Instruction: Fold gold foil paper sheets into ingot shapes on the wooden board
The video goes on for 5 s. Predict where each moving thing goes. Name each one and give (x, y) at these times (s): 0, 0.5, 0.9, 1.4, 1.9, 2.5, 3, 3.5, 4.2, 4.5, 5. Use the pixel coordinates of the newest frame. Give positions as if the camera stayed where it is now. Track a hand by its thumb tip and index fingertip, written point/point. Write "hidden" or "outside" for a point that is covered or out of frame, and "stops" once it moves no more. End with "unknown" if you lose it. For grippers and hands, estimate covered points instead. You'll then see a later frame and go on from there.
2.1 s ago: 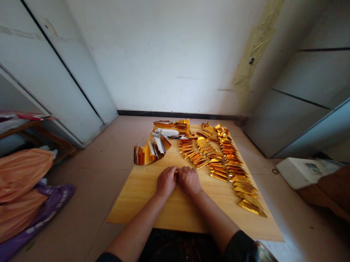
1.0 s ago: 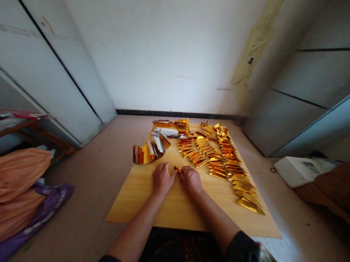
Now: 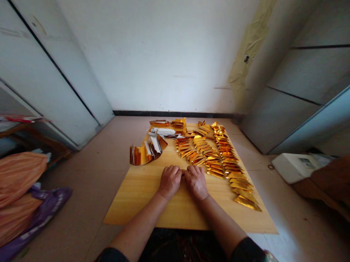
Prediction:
left hand: (181, 173)/(181, 176) (178, 173)/(180, 174) (179, 173)/(179, 174) (180, 172)/(179, 172) (180, 171)/(179, 172) (179, 172)/(179, 170) (181, 174)/(180, 173) (180, 176)/(182, 172) (181, 173)/(182, 172) (182, 174)/(182, 172) (180, 173)/(182, 168)
right hand: (184, 174)/(184, 175) (190, 173)/(189, 176) (191, 172)/(190, 175) (188, 171)/(189, 173) (187, 171)/(189, 171) (191, 171)/(189, 171) (191, 172)/(189, 173) (192, 173)/(191, 173) (193, 173)/(193, 176) stops

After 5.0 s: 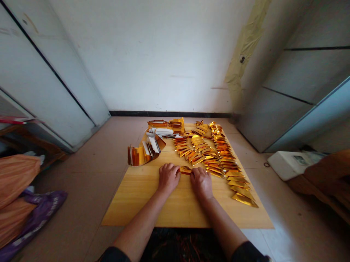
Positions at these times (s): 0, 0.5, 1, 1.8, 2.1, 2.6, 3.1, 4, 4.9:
left hand: (179, 172)/(180, 168) (179, 169)/(179, 169) (181, 168)/(182, 162) (178, 172)/(181, 171) (176, 172)/(180, 169) (174, 175)/(180, 169) (173, 174)/(176, 174) (177, 174)/(181, 171) (178, 173)/(179, 173)
right hand: (193, 173)/(192, 174) (191, 171)/(191, 175) (183, 172)/(180, 169) (185, 175)/(185, 177) (187, 172)/(187, 175) (186, 173)/(187, 174) (189, 173)/(188, 174) (192, 172)/(190, 170) (190, 173)/(187, 174)

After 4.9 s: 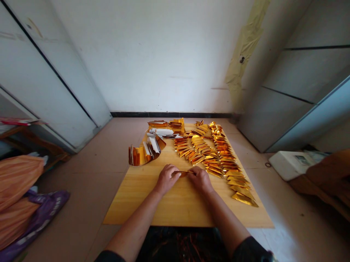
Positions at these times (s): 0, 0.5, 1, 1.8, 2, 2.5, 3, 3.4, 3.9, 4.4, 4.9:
folded gold foil paper ingot: (183, 172) (181, 173) (181, 171) (180, 172) (182, 175) (181, 177) (180, 172) (179, 174) (182, 178) (179, 176) (178, 177)
left hand: (179, 173)/(180, 173) (177, 172)/(180, 169) (178, 174)/(179, 164) (183, 176)/(180, 165) (181, 170)/(181, 171) (179, 169)/(178, 177) (177, 165)/(178, 171) (177, 177)/(180, 171) (176, 179)/(180, 180) (173, 175)/(174, 177) (171, 179)/(178, 172)
right hand: (190, 172)/(187, 174) (188, 174)/(185, 175) (186, 173)/(185, 175) (183, 174)/(182, 176) (184, 174)/(183, 177) (185, 177)/(184, 179) (188, 174)/(183, 173) (188, 178)/(183, 175) (184, 184)/(183, 183) (182, 183)/(181, 184) (182, 183)/(182, 186)

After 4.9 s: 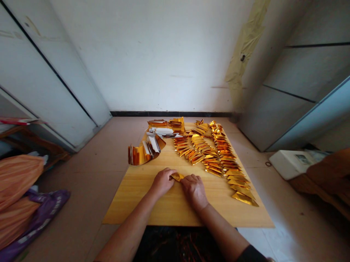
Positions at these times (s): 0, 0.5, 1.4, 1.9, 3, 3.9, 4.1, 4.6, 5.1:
folded gold foil paper ingot: (178, 177) (178, 176) (182, 176) (182, 174) (184, 177) (183, 177) (184, 178) (185, 177) (184, 175)
left hand: (170, 178)/(178, 172) (172, 177)/(178, 171) (175, 179)/(180, 176) (174, 180)/(182, 171) (177, 178)/(183, 176) (176, 176)/(176, 178) (177, 176)/(176, 179) (179, 176)/(176, 180) (181, 175)/(178, 176)
right hand: (182, 182)/(182, 186) (183, 181)/(182, 184) (189, 177)/(187, 177) (190, 175)/(188, 171) (191, 176)/(190, 180) (193, 175)/(193, 177) (192, 173)/(193, 175) (194, 174)/(193, 175) (190, 173)/(190, 172)

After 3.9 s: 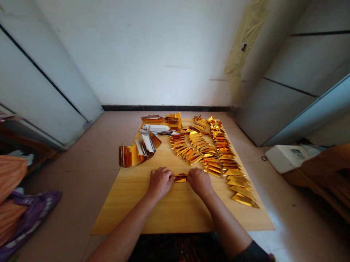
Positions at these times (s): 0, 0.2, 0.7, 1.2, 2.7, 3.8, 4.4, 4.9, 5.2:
folded gold foil paper ingot: (180, 178) (181, 178) (182, 177) (181, 175) (183, 174) (184, 173) (180, 168) (186, 173) (184, 175)
left hand: (173, 177)/(173, 178) (173, 177)/(172, 179) (176, 176)/(172, 180) (178, 175)/(175, 176) (178, 178)/(176, 174) (176, 175)/(179, 174) (177, 171)/(174, 159) (184, 177)/(187, 176) (180, 176)/(181, 177)
right hand: (190, 175)/(190, 177) (189, 173)/(191, 175) (191, 174)/(190, 175) (188, 172)/(187, 172) (189, 175)/(188, 173) (191, 177)/(188, 174) (183, 171)/(181, 173) (190, 176)/(186, 173) (190, 176)/(190, 179)

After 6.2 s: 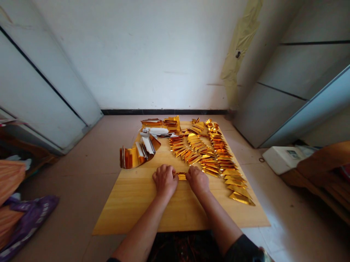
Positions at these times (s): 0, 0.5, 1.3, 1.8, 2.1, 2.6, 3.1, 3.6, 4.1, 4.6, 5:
folded gold foil paper ingot: (182, 176) (181, 175) (181, 176) (192, 177) (204, 180) (210, 178) (210, 176) stops
left hand: (175, 175)/(174, 173) (174, 175)/(174, 172) (173, 176)/(174, 173) (183, 176)/(182, 171) (182, 175)/(181, 173) stops
right hand: (189, 173)/(190, 173) (181, 174)/(188, 171) (190, 173)/(189, 174) (200, 176)/(200, 180) (214, 180)/(211, 184) (220, 180)/(218, 183) (219, 178)/(218, 182) (218, 175)/(219, 179) stops

